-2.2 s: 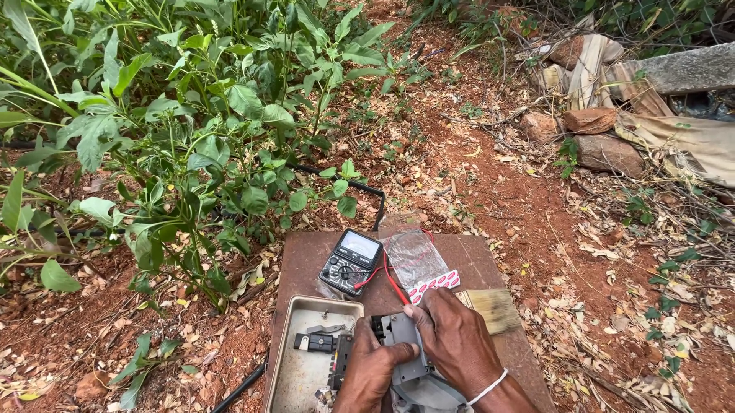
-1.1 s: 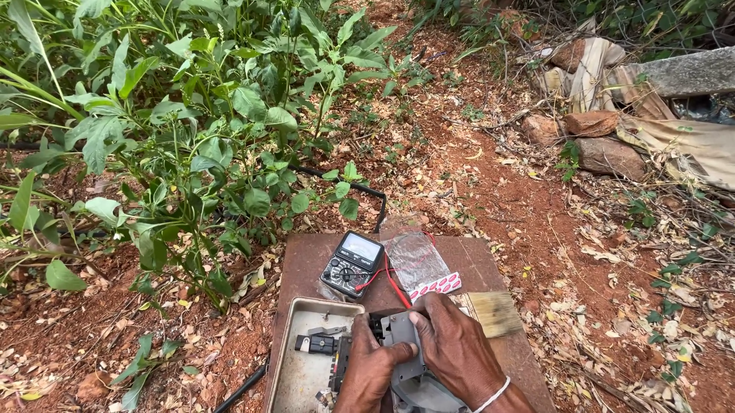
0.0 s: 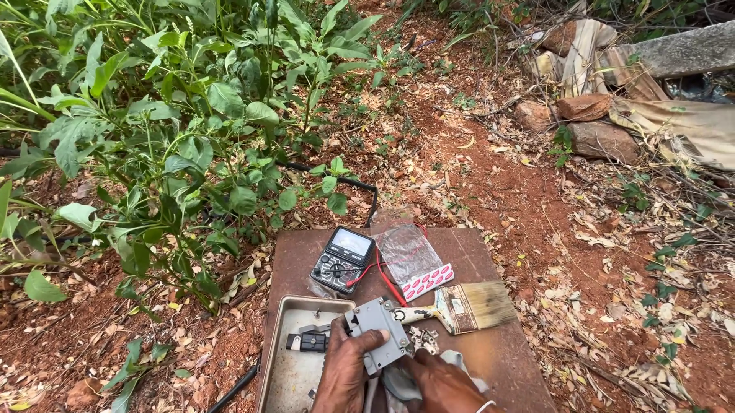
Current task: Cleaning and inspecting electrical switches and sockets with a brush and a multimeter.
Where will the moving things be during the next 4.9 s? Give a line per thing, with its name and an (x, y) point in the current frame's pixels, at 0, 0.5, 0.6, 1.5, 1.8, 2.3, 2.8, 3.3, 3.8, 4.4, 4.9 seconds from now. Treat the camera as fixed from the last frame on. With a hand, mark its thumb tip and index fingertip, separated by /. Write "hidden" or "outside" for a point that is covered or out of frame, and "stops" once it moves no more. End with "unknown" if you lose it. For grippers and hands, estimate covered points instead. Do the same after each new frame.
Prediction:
grey cloth rag: (419, 381) (448, 372) (451, 375) (488, 355) stops
left hand: (382, 338)/(362, 312) (387, 336)/(367, 314) (388, 335)/(366, 314) (379, 334)/(367, 312) (375, 330)/(363, 313) stops
right hand: (409, 406)/(408, 359) (489, 316)/(478, 312) (487, 332)/(479, 330) (417, 354)/(423, 350) (437, 313)/(431, 313) (420, 332)/(411, 328) (405, 346)/(401, 338) (404, 340)/(404, 331) stops

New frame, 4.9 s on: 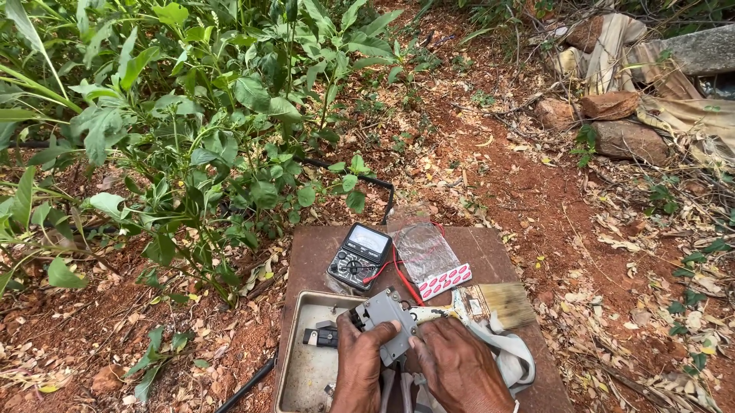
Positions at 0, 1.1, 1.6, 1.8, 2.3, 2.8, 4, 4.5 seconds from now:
right hand: (418, 342)/(426, 333) (407, 333)/(415, 325) (403, 332)/(416, 321) (408, 334)/(420, 329) (413, 336)/(427, 336) (412, 337)/(423, 328) (411, 334)/(424, 337) (412, 337)/(425, 338)

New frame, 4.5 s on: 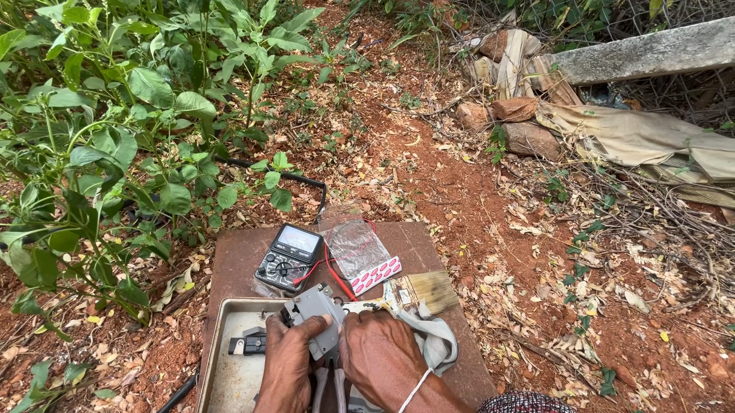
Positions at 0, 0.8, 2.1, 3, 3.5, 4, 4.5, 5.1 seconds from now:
grey switch block: (315, 320) (318, 318) (312, 313) (323, 304) (329, 305) (331, 309) stops
grey cloth rag: (434, 344) (434, 344) (434, 344) (434, 344) (428, 361) (434, 355) stops
left hand: (326, 315)/(292, 313) (329, 317)/(296, 310) (320, 313)/(292, 304) (330, 306)/(305, 287) (333, 309)/(310, 289) (336, 311)/(316, 294) stops
right hand: (346, 336)/(359, 335) (341, 338)/(356, 332) (340, 336)/(352, 319) (363, 326)/(360, 322) (404, 354)/(412, 352) (400, 343)/(394, 338) (390, 337)/(385, 331) (394, 331)/(380, 325)

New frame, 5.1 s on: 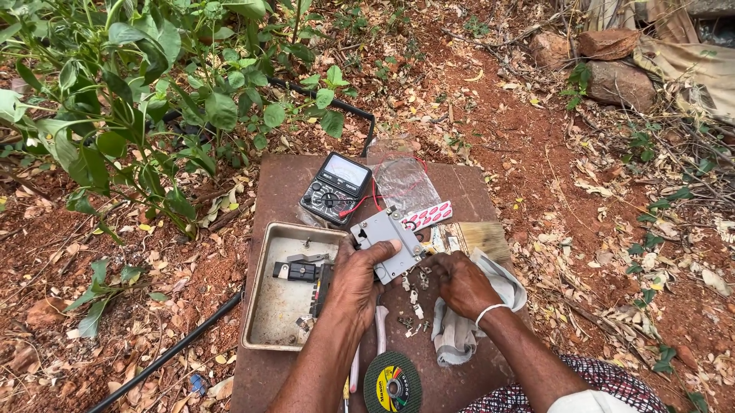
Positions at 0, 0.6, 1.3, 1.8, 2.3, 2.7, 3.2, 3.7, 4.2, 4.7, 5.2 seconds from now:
grey switch block: (388, 244) (379, 241) (377, 239) (375, 237) (374, 239) (368, 236) (362, 236) (364, 237) (370, 245) (375, 245) (385, 254)
pink-handled pliers: (372, 324) (372, 324) (372, 325) (401, 316) (418, 310) stops
left hand: (395, 246)/(371, 227) (383, 239)/(382, 233) (378, 238)/(382, 235) (377, 236)/(378, 235) (376, 237)/(377, 236) (372, 233)/(373, 231) (366, 235)/(365, 232) (367, 235)/(365, 233) (374, 243)/(376, 242) (380, 243)/(378, 244) (390, 251)/(385, 248)
right hand: (442, 274)/(427, 266) (456, 294)/(424, 262) (376, 309)/(397, 310) (411, 305)/(399, 293) (387, 318)/(386, 288) (381, 323)/(376, 304) (397, 298)/(387, 287) (444, 275)/(444, 271) (436, 269)/(418, 239) (452, 272)/(436, 270) (445, 274)/(419, 244)

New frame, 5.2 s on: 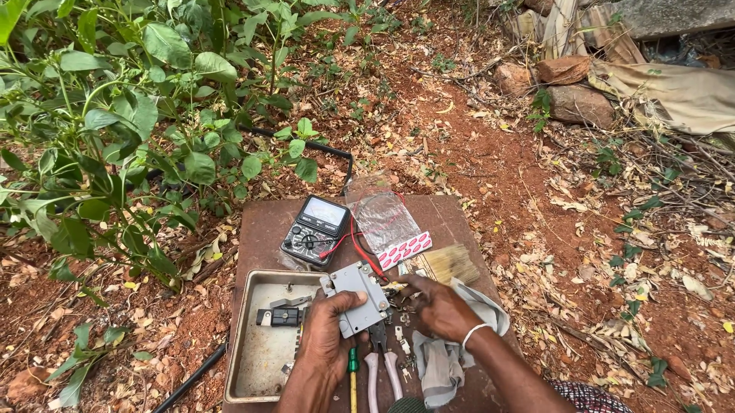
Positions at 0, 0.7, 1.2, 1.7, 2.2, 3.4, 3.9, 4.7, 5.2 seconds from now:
grey switch block: (356, 298) (366, 300) (357, 294) (347, 289) (347, 289) (349, 286) (350, 290) (342, 286) (332, 285)
grey cloth rag: (457, 343) (463, 286) (465, 286) (466, 303) stops
paint brush with white handle: (420, 272) (420, 272) (420, 272) (420, 272) (420, 272) (420, 272) (420, 272) (441, 244) (432, 255)
pink-handled pliers: (381, 361) (381, 361) (381, 361) (381, 361) (381, 361) (369, 362) (354, 366) stops
left hand: (360, 296)/(357, 291) (372, 295)/(361, 290) (362, 291)/(351, 284) (351, 286)/(349, 281) (350, 286)/(349, 281) (352, 283)/(353, 277) (353, 287)/(357, 282) (345, 283)/(345, 278) (333, 281)/(336, 275)
right hand: (421, 310)/(394, 281) (473, 277)/(460, 272) (437, 339)/(431, 293) (409, 352)/(394, 313) (392, 354)/(396, 352) (369, 339)/(378, 337) (402, 310)/(386, 288) (438, 232)/(439, 210) (424, 257)/(424, 237)

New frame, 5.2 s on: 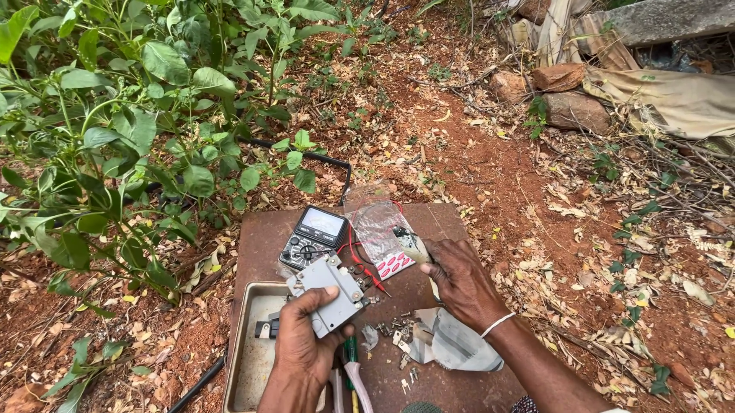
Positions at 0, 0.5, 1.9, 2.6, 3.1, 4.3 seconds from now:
grey switch block: (328, 295) (355, 316) (386, 360) (387, 362) (373, 339) (339, 305)
paint brush with white handle: (426, 264) (417, 282) (464, 305) stops
left hand: (329, 291)/(332, 285) (358, 308)/(349, 305) (385, 364)/(377, 337) (387, 365)/(373, 342) (374, 335)/(338, 319) (338, 298)/(328, 295)
right hand: (420, 266)/(420, 245) (409, 278)/(403, 252) (377, 321)/(357, 290) (360, 300)/(360, 296) (370, 295)/(375, 296) (358, 304)/(356, 301)

